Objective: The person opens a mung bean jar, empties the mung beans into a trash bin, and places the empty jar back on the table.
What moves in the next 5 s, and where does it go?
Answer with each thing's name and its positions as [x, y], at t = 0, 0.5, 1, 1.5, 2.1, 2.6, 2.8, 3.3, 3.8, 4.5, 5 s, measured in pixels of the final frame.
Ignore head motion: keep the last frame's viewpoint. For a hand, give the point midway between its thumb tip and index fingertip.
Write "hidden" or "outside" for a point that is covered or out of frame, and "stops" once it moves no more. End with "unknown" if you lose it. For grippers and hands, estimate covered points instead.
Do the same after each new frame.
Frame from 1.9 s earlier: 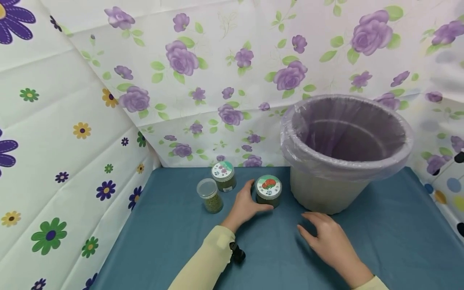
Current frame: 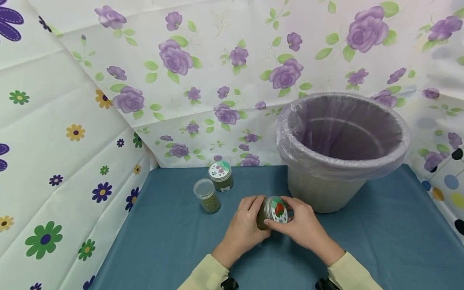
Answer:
clear wide jar of mung beans: [267, 214] [265, 216] [262, 218] [261, 217] [261, 220] [260, 219] [259, 220] [256, 219] stops
jar lid with strawberry label: [277, 210] [277, 210] [277, 212] [275, 212] [275, 216] [274, 214] [272, 215] [269, 214] stops
left hand: [265, 210] [263, 213] [264, 216] [263, 216] [265, 217] [261, 217] [260, 218] [257, 216] [255, 216] [256, 215] [257, 212]
right hand: [269, 206] [270, 205] [269, 209] [268, 210] [266, 213] [265, 210] [263, 212] [260, 210] [259, 209] [259, 208] [259, 204]

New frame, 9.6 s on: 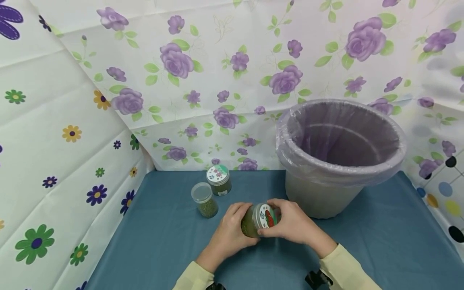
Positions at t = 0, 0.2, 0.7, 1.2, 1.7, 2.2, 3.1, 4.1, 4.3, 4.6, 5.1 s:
clear wide jar of mung beans: [252, 222] [252, 222] [252, 221] [251, 221] [243, 215] [237, 214] [235, 214] [235, 217] [235, 217] [233, 216] [232, 213]
jar lid with strawberry label: [266, 217] [266, 217] [265, 216] [266, 214] [272, 208] [276, 209] [270, 216] [274, 219] stops
left hand: [253, 219] [253, 218] [253, 218] [251, 217] [242, 213] [236, 212] [234, 212] [234, 214] [234, 215] [233, 214] [232, 210]
right hand: [257, 214] [258, 212] [263, 219] [259, 211] [264, 204] [267, 207] [264, 211] [271, 218] [271, 218] [272, 217] [269, 212]

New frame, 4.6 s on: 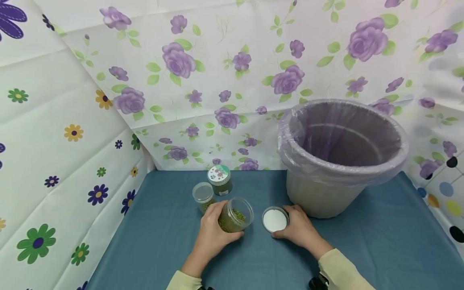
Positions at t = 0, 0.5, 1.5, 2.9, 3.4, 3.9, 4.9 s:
clear wide jar of mung beans: [235, 216] [234, 213] [232, 207] [234, 200] [232, 193] [224, 157] [262, 108]
left hand: [235, 214] [234, 210] [232, 204] [234, 198] [230, 191] [224, 158] [256, 111]
right hand: [273, 217] [271, 211] [297, 166] unknown

